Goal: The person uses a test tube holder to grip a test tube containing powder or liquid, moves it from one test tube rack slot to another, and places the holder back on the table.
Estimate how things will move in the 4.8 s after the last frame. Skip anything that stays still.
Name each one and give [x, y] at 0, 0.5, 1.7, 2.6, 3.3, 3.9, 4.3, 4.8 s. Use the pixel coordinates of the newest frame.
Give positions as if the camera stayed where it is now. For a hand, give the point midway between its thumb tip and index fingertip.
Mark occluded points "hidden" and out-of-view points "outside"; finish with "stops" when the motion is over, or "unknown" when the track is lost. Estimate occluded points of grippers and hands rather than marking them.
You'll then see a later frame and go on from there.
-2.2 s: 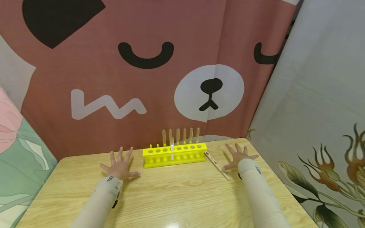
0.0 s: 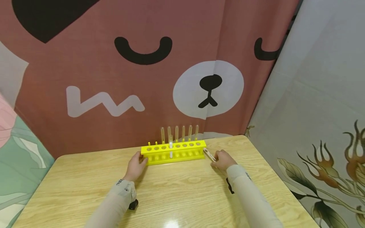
wooden test tube holder: [213, 160] [213, 159] [215, 159] [216, 152] [215, 148] [210, 147] [206, 145] [201, 144]
right hand: [215, 163] [216, 163] [218, 161] [220, 155] [218, 150] [213, 149] [208, 147] [203, 145]

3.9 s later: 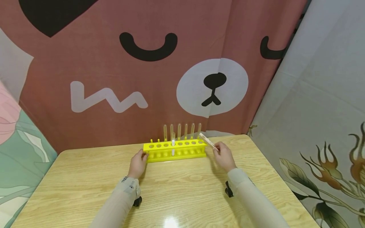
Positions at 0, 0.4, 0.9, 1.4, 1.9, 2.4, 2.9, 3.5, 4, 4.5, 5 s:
wooden test tube holder: [213, 145] [209, 144] [203, 142] [199, 140] [194, 139] [192, 139] [189, 138] [186, 138] [185, 138] stops
right hand: [215, 147] [211, 146] [205, 144] [201, 142] [197, 142] [195, 142] [193, 142] [190, 141] [189, 142] stops

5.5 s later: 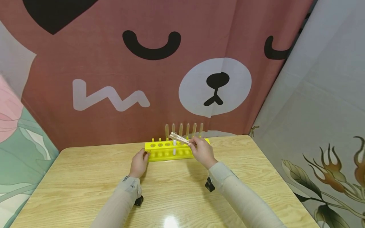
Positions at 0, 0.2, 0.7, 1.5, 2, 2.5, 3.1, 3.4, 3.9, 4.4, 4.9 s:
wooden test tube holder: [185, 141] [186, 141] [186, 141] [187, 138] [187, 136] [188, 133] [190, 131] [190, 130] [189, 129] [188, 128] [185, 129]
test tube with white powder: [175, 144] [174, 144] [174, 143] [174, 142] [174, 139] [175, 136] [176, 133] [176, 132] [176, 132] [175, 130] [172, 131]
right hand: [190, 144] [190, 144] [190, 144] [190, 142] [190, 139] [191, 136] [194, 133] [194, 133] [193, 132] [192, 130] [189, 131]

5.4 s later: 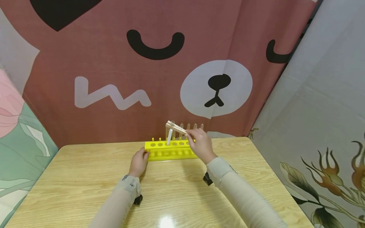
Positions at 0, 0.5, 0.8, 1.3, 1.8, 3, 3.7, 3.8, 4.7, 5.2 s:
wooden test tube holder: [183, 131] [181, 133] [181, 135] [180, 137] stops
test tube with white powder: [170, 133] [169, 135] [169, 137] [168, 140] [167, 143] stops
right hand: [187, 134] [185, 137] [184, 138] [184, 140] stops

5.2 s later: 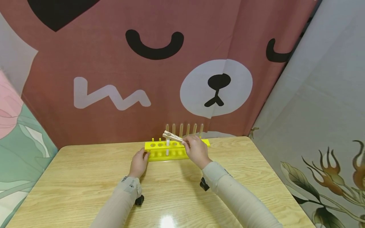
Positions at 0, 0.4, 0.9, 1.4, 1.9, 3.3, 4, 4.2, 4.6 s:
wooden test tube holder: [180, 139] [180, 139] [180, 139] [180, 139] [181, 137] [189, 144] [187, 153] [186, 154] [184, 159]
right hand: [183, 142] [183, 142] [184, 142] [184, 141] [185, 141] [192, 147] [190, 155] [189, 157] [188, 161]

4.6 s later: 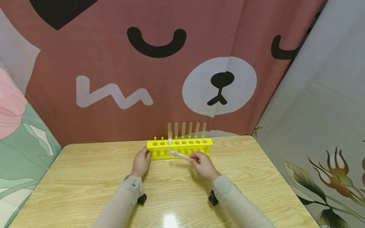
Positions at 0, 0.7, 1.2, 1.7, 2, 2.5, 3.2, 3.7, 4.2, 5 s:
wooden test tube holder: [186, 158] [185, 162] [185, 164] [185, 164] [185, 164] [185, 166] stops
right hand: [190, 160] [189, 163] [188, 166] [187, 166] [188, 166] [187, 167] [187, 168] [187, 168] [189, 167] [207, 163]

